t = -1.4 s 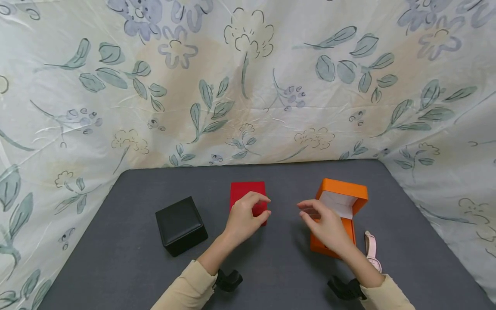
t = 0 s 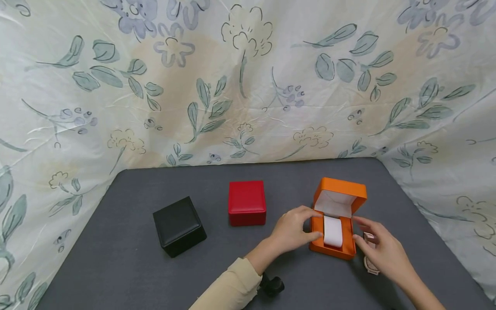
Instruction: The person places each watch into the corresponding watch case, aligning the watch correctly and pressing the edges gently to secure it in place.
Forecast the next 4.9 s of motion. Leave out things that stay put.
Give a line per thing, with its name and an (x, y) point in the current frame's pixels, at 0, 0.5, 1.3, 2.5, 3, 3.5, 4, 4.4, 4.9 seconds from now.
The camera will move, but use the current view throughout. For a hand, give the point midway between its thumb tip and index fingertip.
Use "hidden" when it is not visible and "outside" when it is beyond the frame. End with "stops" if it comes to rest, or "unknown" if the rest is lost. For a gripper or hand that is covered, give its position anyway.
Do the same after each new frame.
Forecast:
pink wristwatch: (370, 262) (370, 262) (371, 261) (369, 262) (369, 261) (375, 256) (376, 252) (366, 251) (345, 246)
white watch cushion: (332, 232) (332, 232) (333, 232) (334, 233) (335, 232) (338, 230) (335, 229) (327, 227) (310, 224)
left hand: (325, 226) (332, 228) (337, 232) (336, 233) (338, 231) (339, 229) (338, 228) (329, 226) (312, 223)
right hand: (356, 228) (370, 236) (379, 260) (373, 263) (373, 261) (378, 255) (379, 252) (368, 250) (346, 244)

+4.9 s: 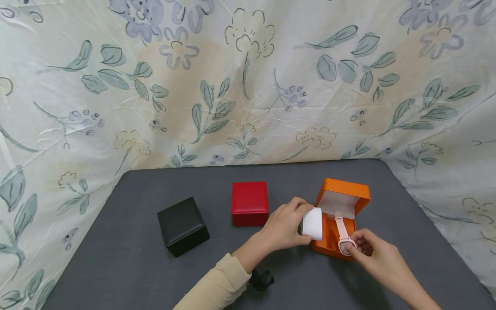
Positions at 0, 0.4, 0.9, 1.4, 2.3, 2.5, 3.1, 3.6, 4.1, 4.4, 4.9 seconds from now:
pink wristwatch: (346, 245) (331, 237) (310, 226) (294, 217) (271, 217) (269, 218) (268, 218) (267, 216) stops
white watch cushion: (312, 224) (298, 223) (284, 224) (268, 223) (258, 223) (258, 224) (257, 222) (256, 220) (256, 218) stops
left hand: (314, 223) (301, 225) (285, 227) (270, 226) (261, 227) (260, 226) (259, 224) (258, 222) (258, 220) (257, 219) (257, 216)
right hand: (349, 244) (333, 237) (314, 226) (298, 218) (274, 217) (272, 218) (271, 218) stops

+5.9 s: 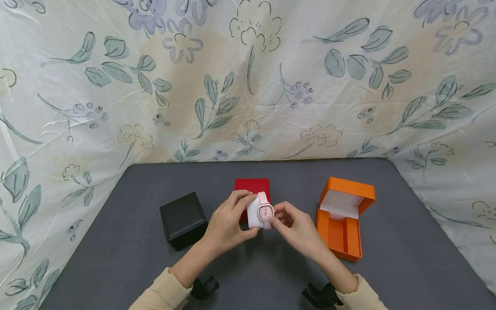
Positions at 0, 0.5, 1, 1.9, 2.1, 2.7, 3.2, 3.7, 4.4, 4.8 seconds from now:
pink wristwatch: (265, 212) (264, 213) (265, 213) (270, 218) (270, 218) (274, 217) (272, 218) (269, 220) stops
white watch cushion: (257, 213) (256, 213) (257, 213) (261, 218) (262, 218) (265, 217) (264, 217) (264, 219) (268, 220) (269, 219)
left hand: (259, 213) (259, 214) (260, 215) (266, 219) (267, 220) (267, 219) (263, 219) (264, 221) stops

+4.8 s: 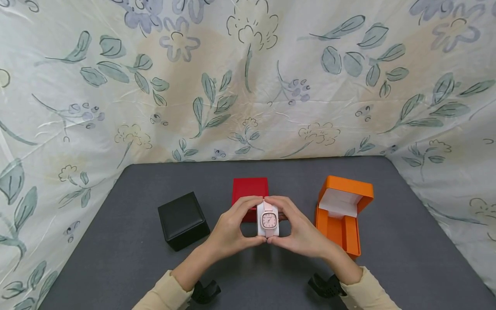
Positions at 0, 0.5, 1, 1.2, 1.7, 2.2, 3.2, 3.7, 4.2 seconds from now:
pink wristwatch: (269, 220) (270, 220) (271, 219) (271, 219) (277, 220) (289, 221) (319, 222) (335, 223) (345, 224)
white watch cushion: (267, 219) (268, 219) (269, 218) (269, 218) (276, 221) (287, 223) (316, 224) (332, 224) (341, 226)
left hand: (266, 221) (267, 221) (267, 220) (267, 220) (274, 223) (286, 225) (316, 225) (330, 224) (340, 226)
right hand: (268, 220) (269, 218) (272, 217) (276, 218) (282, 223) (293, 224) (323, 225) (337, 226) (347, 228)

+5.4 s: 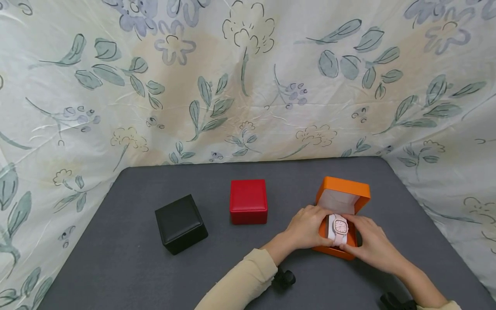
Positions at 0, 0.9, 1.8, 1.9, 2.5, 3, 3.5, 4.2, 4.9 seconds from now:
left hand: (337, 230) (335, 230) (335, 229) (334, 228) (321, 202) (323, 185) (330, 180) (332, 185) (333, 193)
right hand: (342, 232) (342, 232) (345, 231) (347, 230) (365, 218) (375, 193) (369, 189) (366, 192) (366, 201)

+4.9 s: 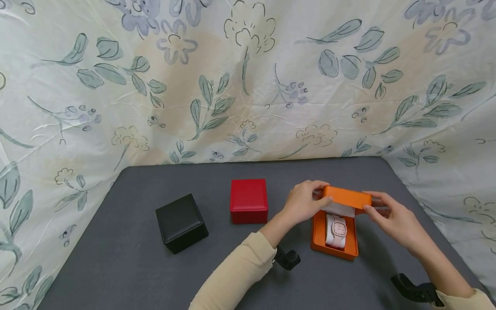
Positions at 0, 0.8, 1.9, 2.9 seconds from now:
left hand: (333, 193) (333, 207) (330, 227) (328, 235)
right hand: (366, 201) (364, 214) (358, 238) (357, 244)

